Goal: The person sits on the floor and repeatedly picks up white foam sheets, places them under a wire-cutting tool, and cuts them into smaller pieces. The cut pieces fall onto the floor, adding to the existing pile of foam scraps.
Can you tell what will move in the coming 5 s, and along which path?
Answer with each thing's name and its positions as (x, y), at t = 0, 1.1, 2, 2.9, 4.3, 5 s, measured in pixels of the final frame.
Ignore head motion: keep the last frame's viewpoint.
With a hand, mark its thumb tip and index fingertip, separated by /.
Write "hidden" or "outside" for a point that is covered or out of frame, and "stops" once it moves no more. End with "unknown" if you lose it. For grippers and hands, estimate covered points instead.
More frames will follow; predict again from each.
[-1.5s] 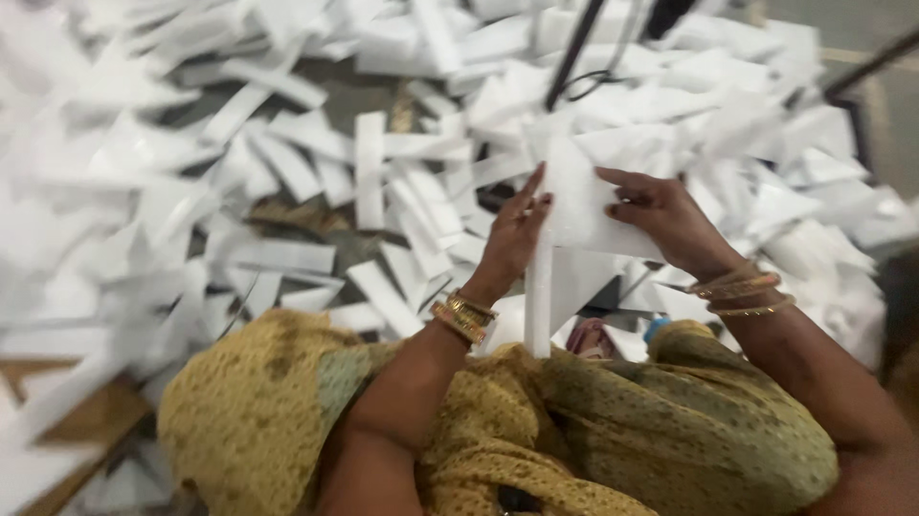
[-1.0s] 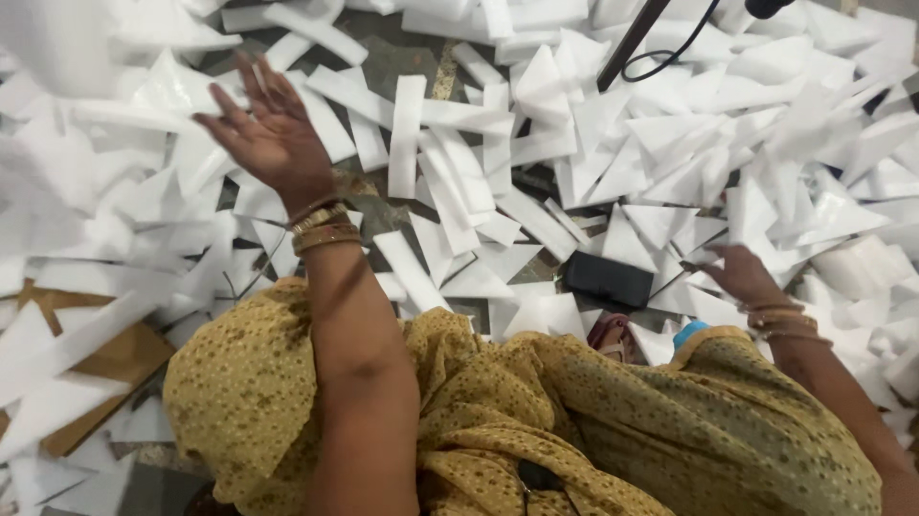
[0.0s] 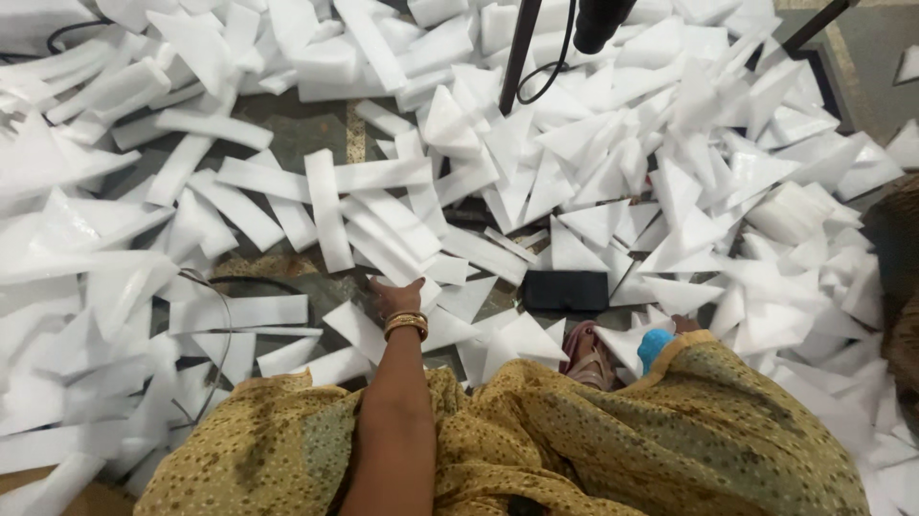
white foam strip: (385, 255) (538, 238) (501, 286) (538, 300) (553, 309) (572, 216)
white foam triangle: hidden hidden (549, 322) (599, 249) (588, 239) (606, 133)
left hand: (423, 279)/(371, 277) (525, 234)/(495, 206) (490, 250)/(506, 186) (525, 238)/(524, 193) (541, 246)/(537, 192) (578, 166)/(559, 87)
right hand: (646, 312)/(652, 288) (584, 303)/(586, 236) (548, 298)/(535, 301) (618, 250)/(613, 192) (607, 233)/(595, 190) (619, 105)/(606, 67)

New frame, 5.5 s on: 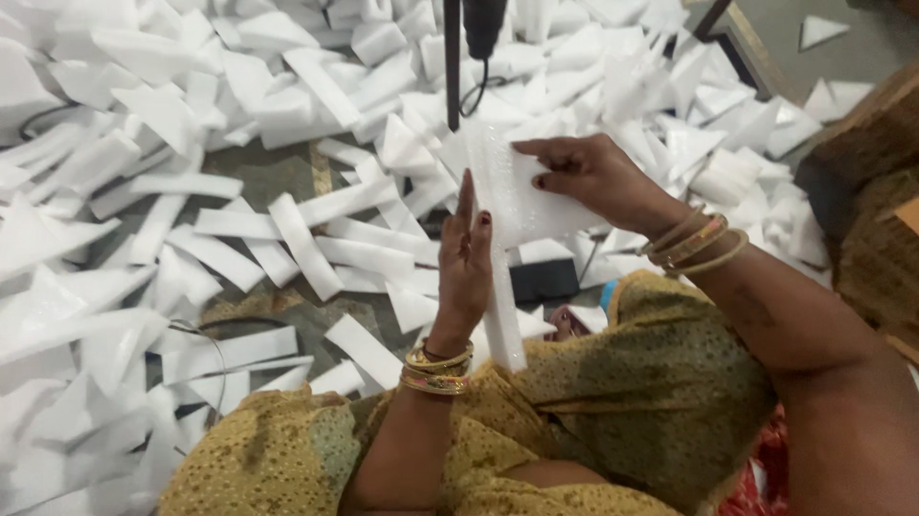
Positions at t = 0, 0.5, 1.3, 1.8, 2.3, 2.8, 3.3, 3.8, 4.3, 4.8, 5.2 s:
white foam strip: (495, 251) (453, 274) (402, 281) (428, 281) (468, 276) (483, 289) (489, 270) (493, 186) (468, 271) (124, 227) hidden
white foam triangle: (540, 201) (488, 291) (452, 296) (469, 296) (510, 306) (528, 315) (536, 286) (540, 229) (513, 299) (155, 223) hidden
white foam triangle: hidden hidden (528, 254) (523, 211) (510, 238) (520, 247) (528, 220) (543, 149) (497, 231) (144, 178) hidden
left hand: (485, 217)/(468, 176) (403, 229)/(424, 222) (386, 243)/(381, 225) (411, 233)/(401, 209) (456, 230)/(443, 187) (470, 241)/(461, 200) (470, 208)/(465, 174) (482, 135)/(486, 102) (449, 225)/(453, 195) (199, 250)/(159, 253) (361, 289)/(340, 296)
right hand: (538, 182)/(515, 146) (509, 283)/(491, 273) (532, 270)/(540, 246) (552, 199)/(530, 197) (510, 225)/(488, 174) (520, 234)/(500, 187) (525, 203)/(504, 164) (539, 119)/(525, 78) (495, 218)/(475, 181) (539, 197)/(536, 183) (568, 226)/(559, 205)

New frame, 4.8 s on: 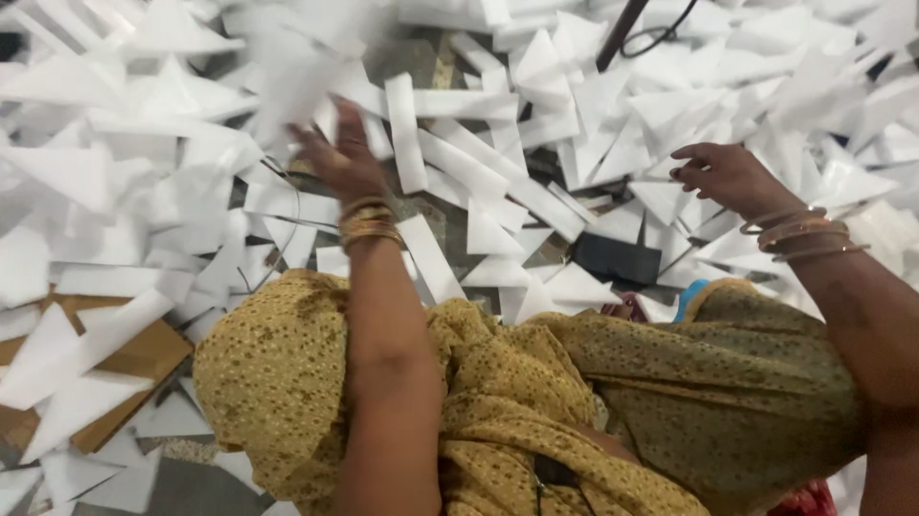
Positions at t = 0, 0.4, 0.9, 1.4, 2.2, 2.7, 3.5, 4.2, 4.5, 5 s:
white foam strip: (428, 258) (428, 258) (423, 239) (466, 214) (618, 193) (640, 203) (673, 133) (632, 184) (612, 168) (477, 138)
white foam triangle: (488, 234) (488, 234) (495, 226) (507, 230) (756, 159) (776, 135) (816, 52) (745, 118) (710, 126) (523, 162)
left hand: (343, 114)/(304, 106) (448, 211)/(424, 212) (441, 262)/(401, 245) (489, 246)/(443, 218) (574, 139)/(596, 123) (620, 163)/(611, 108) (638, 66)/(666, 65) (596, 131)/(605, 95) (564, 130)/(560, 101) (449, 123)/(448, 113)
right hand: (678, 175)/(676, 161) (685, 217)/(682, 193) (508, 234)/(521, 219) (522, 244)/(518, 232) (677, 191)/(670, 147) (671, 185)/(665, 127) (711, 106)/(700, 66) (662, 151)/(648, 104) (650, 159)/(642, 106) (582, 169)/(579, 146)

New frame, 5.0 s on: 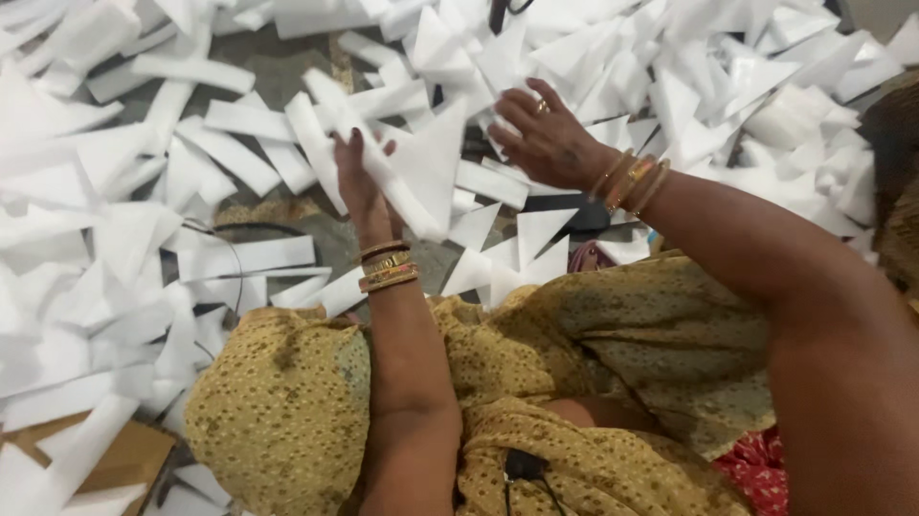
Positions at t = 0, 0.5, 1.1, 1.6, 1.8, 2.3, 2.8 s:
white foam strip: (373, 155) (387, 162) (451, 165) (513, 165) (503, 171) (511, 191) (516, 197)
white foam triangle: (431, 165) (448, 165) (492, 211) (536, 218) (528, 221) (553, 229) (558, 230)
white foam triangle: (471, 274) (472, 290) (549, 91) (531, 124) (543, 147) (561, 146) (558, 148)
left hand: (356, 137)/(354, 125) (363, 144)/(367, 124) (454, 151)/(435, 128) (512, 151)/(486, 103) (508, 155)/(489, 108) (508, 156)/(502, 118) (517, 163)/(508, 120)
right hand: (504, 150)/(494, 128) (476, 283)/(482, 283) (565, 115)/(587, 94) (529, 172)/(552, 135) (551, 162)/(559, 115) (580, 143)/(565, 106) (580, 144)/(564, 106)

